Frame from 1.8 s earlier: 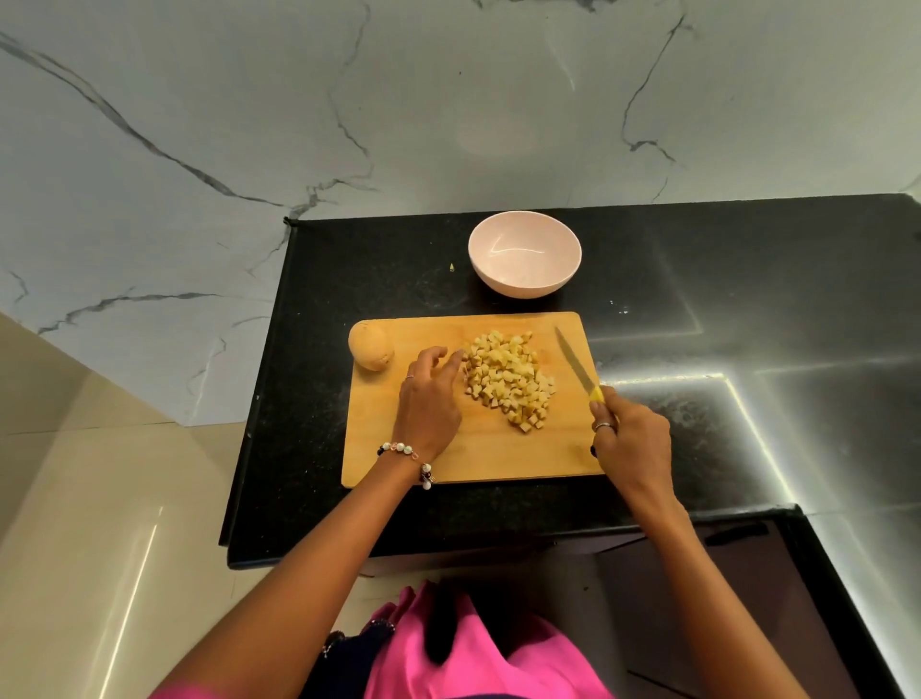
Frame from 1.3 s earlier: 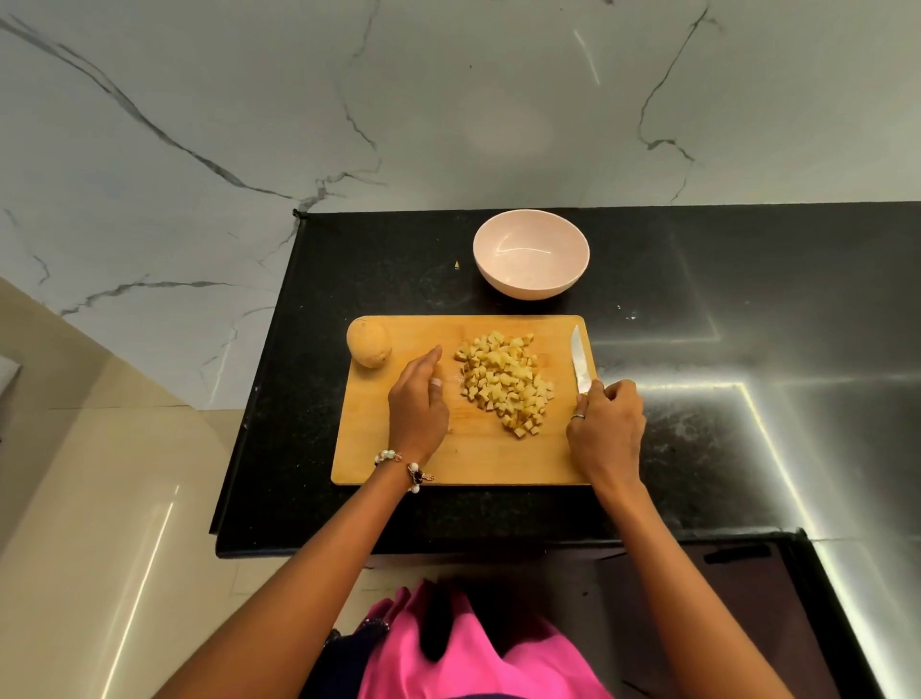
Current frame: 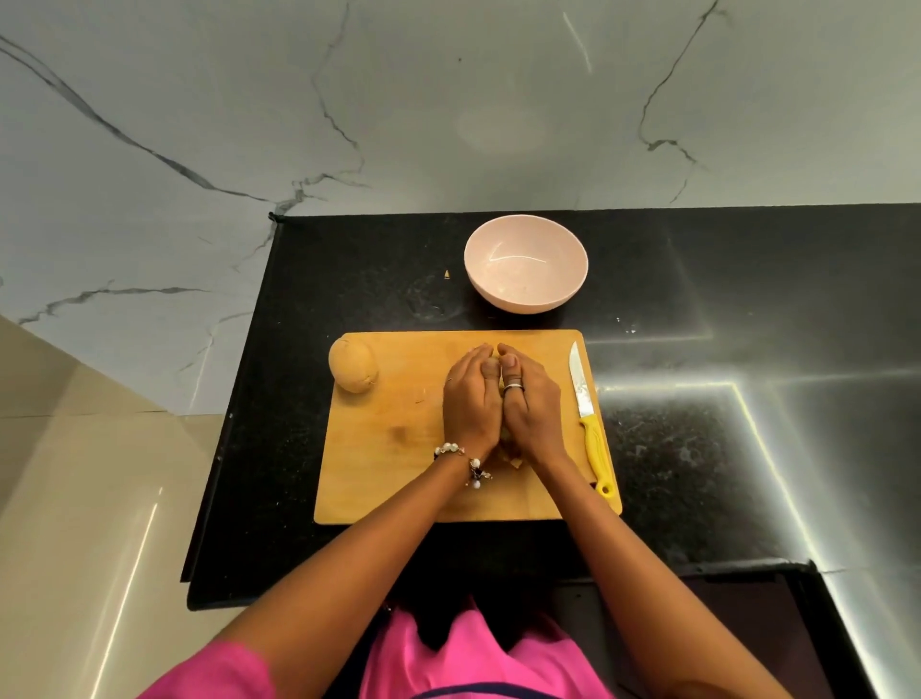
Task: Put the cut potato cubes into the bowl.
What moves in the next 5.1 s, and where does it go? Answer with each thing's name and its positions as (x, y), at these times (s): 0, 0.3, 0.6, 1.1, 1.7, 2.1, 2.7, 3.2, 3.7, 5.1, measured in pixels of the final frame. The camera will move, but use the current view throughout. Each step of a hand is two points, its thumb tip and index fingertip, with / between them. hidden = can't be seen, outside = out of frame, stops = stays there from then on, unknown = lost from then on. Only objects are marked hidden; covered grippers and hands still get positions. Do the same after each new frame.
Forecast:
diced potato cubes: (499, 392) (504, 382) (494, 383) (496, 381) (498, 379) (516, 301) (522, 276) stops
left hand: (489, 357)/(488, 346) (484, 351)/(495, 340) (464, 352)/(492, 339) (459, 347)/(492, 339) (449, 342)/(499, 336) (472, 265)/(516, 258) (496, 215)/(518, 219) (502, 221)/(509, 220) (433, 358)/(451, 338) (437, 353)/(461, 348)
right hand: (508, 357)/(497, 346) (515, 351)/(492, 344) (524, 348)/(493, 343) (537, 348)/(499, 341) (532, 348)/(496, 339) (556, 275)/(522, 264) (562, 208)/(522, 221) (588, 217)/(564, 220) (488, 376)/(480, 346) (553, 368)/(541, 358)

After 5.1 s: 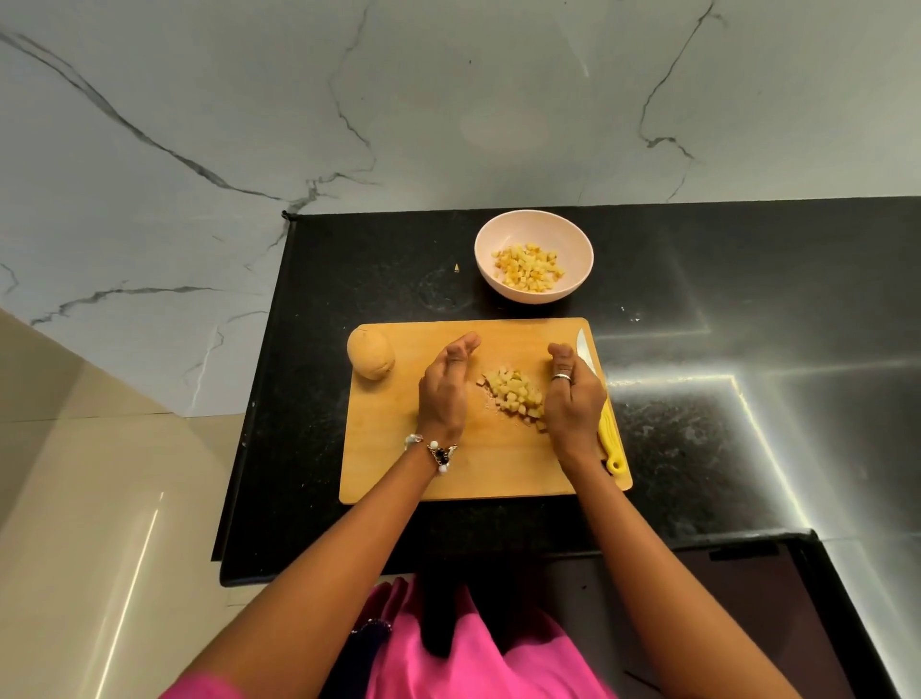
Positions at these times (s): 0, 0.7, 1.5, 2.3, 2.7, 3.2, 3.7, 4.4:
left hand: (455, 337)/(476, 335) (490, 350)/(511, 341) (469, 315)/(506, 298) (520, 211)/(513, 203) (532, 234)/(528, 215) (495, 253)/(501, 240) (471, 343)/(485, 330) (466, 374)/(482, 359)
right hand: (565, 352)/(552, 343) (568, 359)/(521, 346) (565, 311)/(528, 300) (559, 222)/(537, 210) (537, 234)/(533, 230) (541, 270)/(536, 260) (504, 401)/(488, 377) (507, 429)/(494, 412)

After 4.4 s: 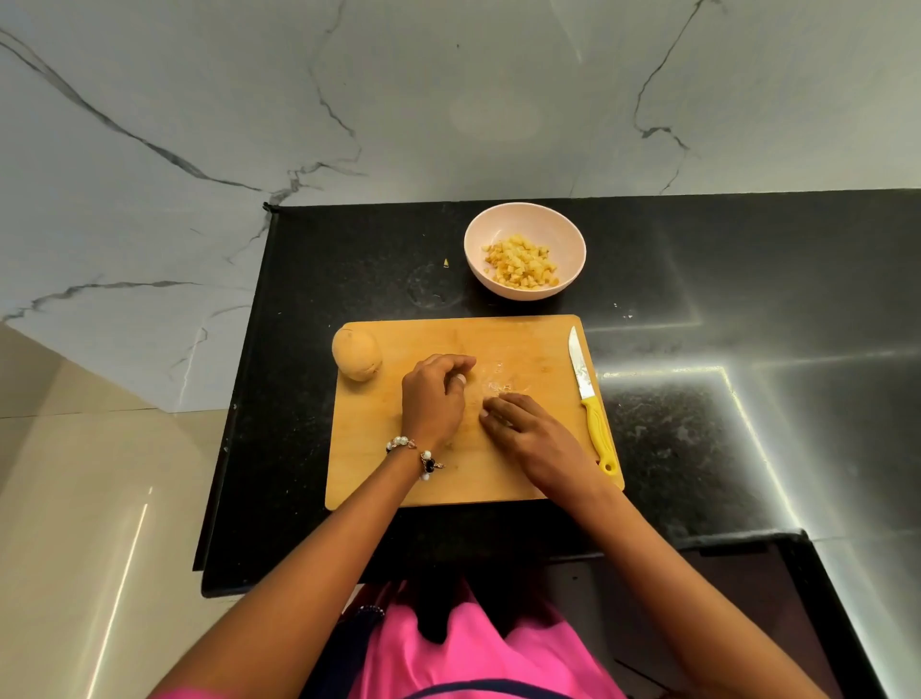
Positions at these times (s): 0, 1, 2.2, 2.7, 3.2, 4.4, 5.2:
left hand: (455, 375)/(471, 360) (480, 376)/(490, 360) (455, 360)/(467, 346) (451, 367)/(468, 354) (464, 369)/(477, 356) (516, 427)/(503, 420) (503, 288)/(496, 291)
right hand: (497, 432)/(484, 414) (551, 337)/(550, 340) (516, 339)/(506, 331) (494, 450)/(482, 415) (525, 429)/(520, 421) (524, 422)/(531, 413) (533, 288)/(523, 276)

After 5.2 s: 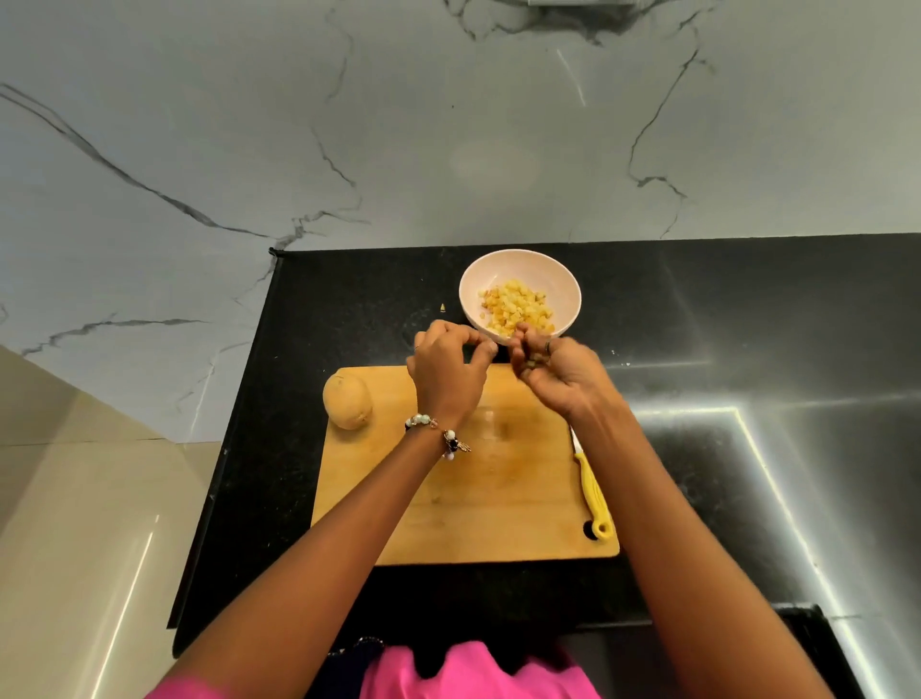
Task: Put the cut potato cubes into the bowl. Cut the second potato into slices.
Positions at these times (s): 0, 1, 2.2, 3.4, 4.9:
yellow-handled knife: (581, 458) (581, 458) (582, 458) (513, 439) (511, 482)
unpeeled potato: (347, 399) (347, 399) (347, 399) (355, 397) (461, 432)
left hand: (492, 339)/(486, 341) (467, 318)/(467, 319) (442, 425)/(451, 418) (387, 415)/(357, 359) (474, 457)/(474, 403)
right hand: (523, 338)/(513, 326) (520, 299)/(515, 285) (572, 456)/(590, 453) (511, 424)/(497, 425) (511, 482)/(516, 460)

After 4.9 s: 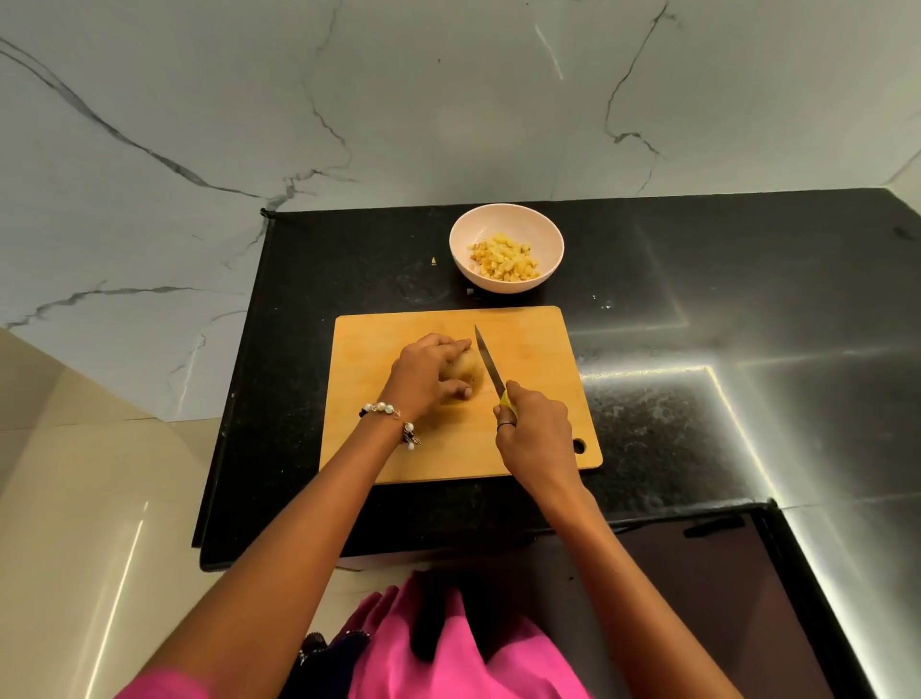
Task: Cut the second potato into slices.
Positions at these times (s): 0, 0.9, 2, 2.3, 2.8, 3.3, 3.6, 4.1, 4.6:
yellow-handled knife: (505, 398) (489, 377) (539, 405) (523, 390) (493, 393) (482, 388) (485, 416) (525, 386) (489, 386)
round potato slice: hidden hidden hidden hidden hidden hidden (479, 365) (519, 346) (519, 346)
right hand: (504, 398)/(508, 383) (494, 385)/(490, 386) (541, 410)/(539, 405) (518, 392)/(514, 387) (500, 406)/(494, 396) (488, 397)/(483, 396) (496, 436)/(493, 412) (524, 393)/(523, 388) (493, 396)/(489, 391)

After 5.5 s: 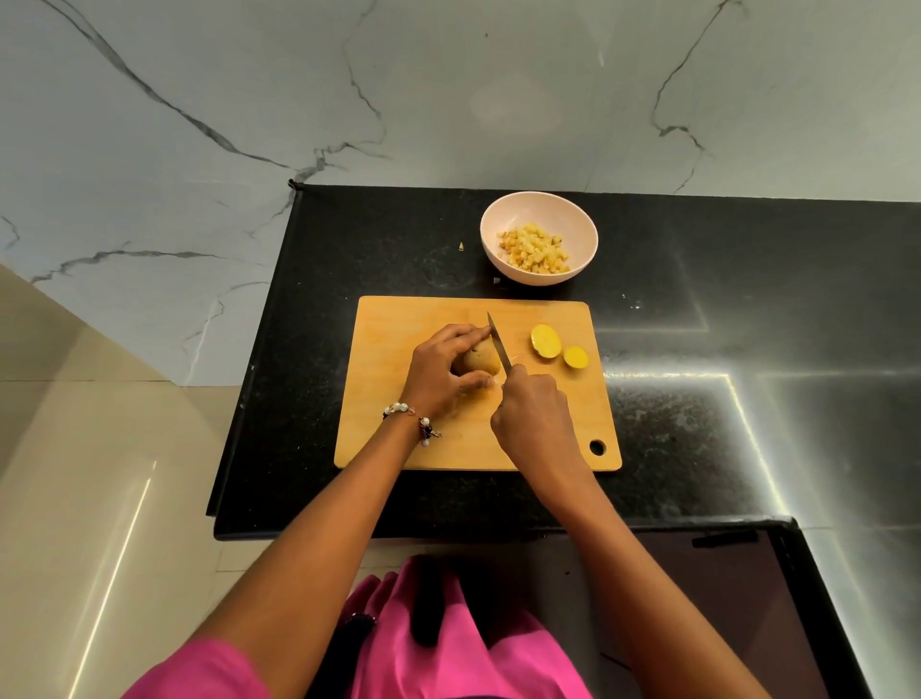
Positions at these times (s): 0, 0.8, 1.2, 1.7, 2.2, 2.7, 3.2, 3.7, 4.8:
yellow-handled knife: (511, 375) (503, 402) (542, 379) (515, 382) (502, 365) (497, 385) (514, 396) (528, 375) (492, 359)
round potato slice: hidden (500, 356) (535, 338) stops
round potato slice: hidden hidden hidden hidden hidden (495, 353) (499, 344) (526, 328) (526, 328)
right hand: (515, 384)/(510, 380) (511, 419)/(506, 403) (548, 396)/(545, 383) (515, 388)/(512, 388) (500, 373)/(498, 373) (501, 397)/(491, 388) (524, 413)/(522, 381) (528, 381)/(524, 379) (495, 369)/(489, 368)

